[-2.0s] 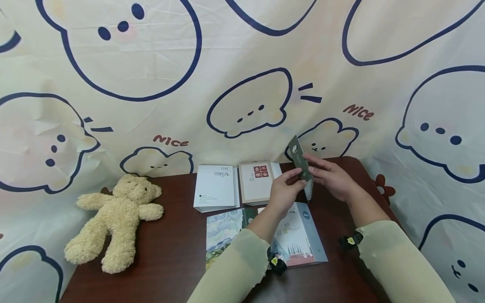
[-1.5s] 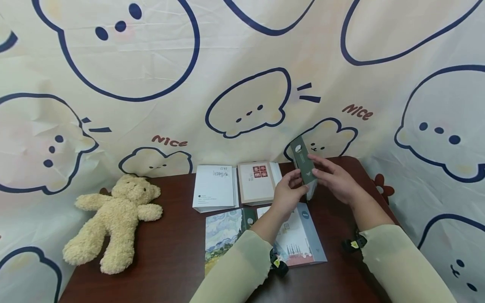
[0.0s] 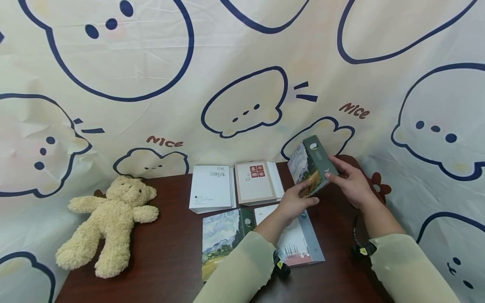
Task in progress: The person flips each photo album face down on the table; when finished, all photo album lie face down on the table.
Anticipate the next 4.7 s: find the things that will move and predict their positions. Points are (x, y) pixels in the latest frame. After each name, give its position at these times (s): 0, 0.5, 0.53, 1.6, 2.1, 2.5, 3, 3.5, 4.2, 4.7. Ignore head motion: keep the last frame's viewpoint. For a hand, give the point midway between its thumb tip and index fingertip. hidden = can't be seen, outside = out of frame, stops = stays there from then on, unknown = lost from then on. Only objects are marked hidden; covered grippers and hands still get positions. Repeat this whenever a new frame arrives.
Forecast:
green landscape-painting photo album: (311, 166) (310, 169) (310, 169) (306, 175) (305, 177) (304, 178) (302, 178) (306, 179) stops
left hand: (312, 190) (309, 191) (308, 192) (304, 192) (304, 194) (301, 193) (286, 188) (263, 183) (242, 182) (237, 185)
right hand: (323, 163) (325, 168) (326, 168) (327, 182) (327, 184) (323, 184) (306, 179) (289, 178) (268, 182) (260, 185)

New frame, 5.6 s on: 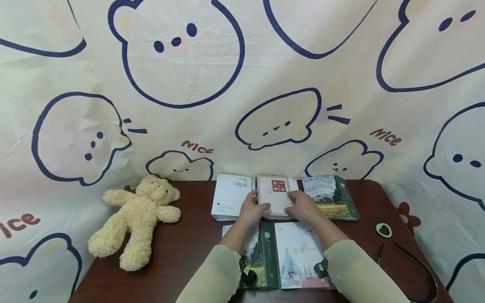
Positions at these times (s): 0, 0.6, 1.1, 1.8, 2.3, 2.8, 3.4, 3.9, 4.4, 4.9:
beige photo album with red characters: (277, 197) (275, 195) (274, 192) (273, 189) (273, 188) (275, 186) (278, 186) (280, 185) (281, 186) (284, 184)
left hand: (258, 196) (255, 193) (258, 188) (265, 185) (270, 185) (275, 185) (280, 186) (280, 187) (280, 187) (284, 191)
right hand: (282, 201) (279, 199) (277, 197) (274, 196) (274, 192) (275, 178) (275, 167) (276, 170) (274, 172) (279, 174)

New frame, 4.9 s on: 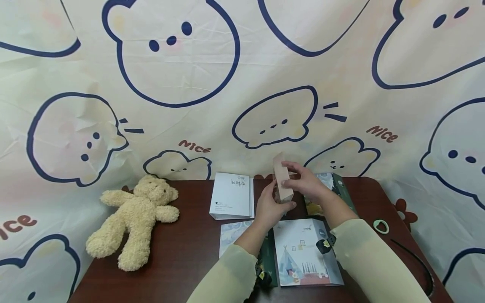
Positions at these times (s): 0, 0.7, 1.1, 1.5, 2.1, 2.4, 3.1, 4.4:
beige photo album with red characters: (282, 183) (283, 183) (286, 184) (288, 186) (286, 189) (282, 191) (279, 193) (278, 195)
left hand: (281, 189) (279, 195) (279, 199) (280, 201) (275, 204) (272, 205) unknown
right hand: (277, 172) (283, 173) (290, 175) (297, 178) (297, 183) (296, 186) (293, 190) (288, 193)

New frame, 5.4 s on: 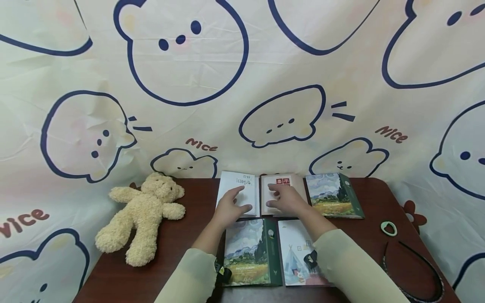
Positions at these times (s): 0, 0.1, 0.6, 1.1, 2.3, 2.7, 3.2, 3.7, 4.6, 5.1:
white photo album with handwritten lettering: (237, 194) (237, 194) (238, 194) (237, 194) (233, 191) (230, 189) (227, 187) (228, 186) (229, 183) (231, 183)
left hand: (243, 196) (240, 196) (224, 196) (218, 199) (214, 195) (214, 190) (217, 188) (222, 189) (227, 190) (230, 190)
right hand: (263, 194) (260, 195) (248, 201) (242, 203) (237, 202) (233, 201) (230, 202) (227, 203) (231, 174) (230, 172)

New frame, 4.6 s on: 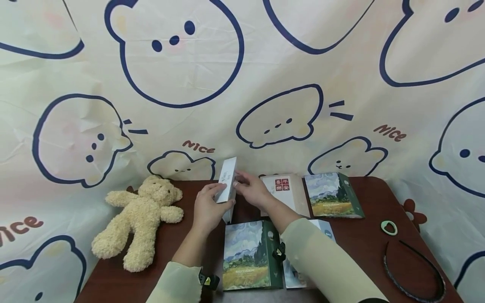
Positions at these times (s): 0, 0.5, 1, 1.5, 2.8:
white photo album with handwritten lettering: (227, 185) (229, 185) (232, 185) (234, 185) (236, 192)
left hand: (225, 192) (228, 192) (229, 190) (231, 192) (233, 204)
right hand: (229, 176) (228, 173) (230, 175) (231, 178) (243, 192)

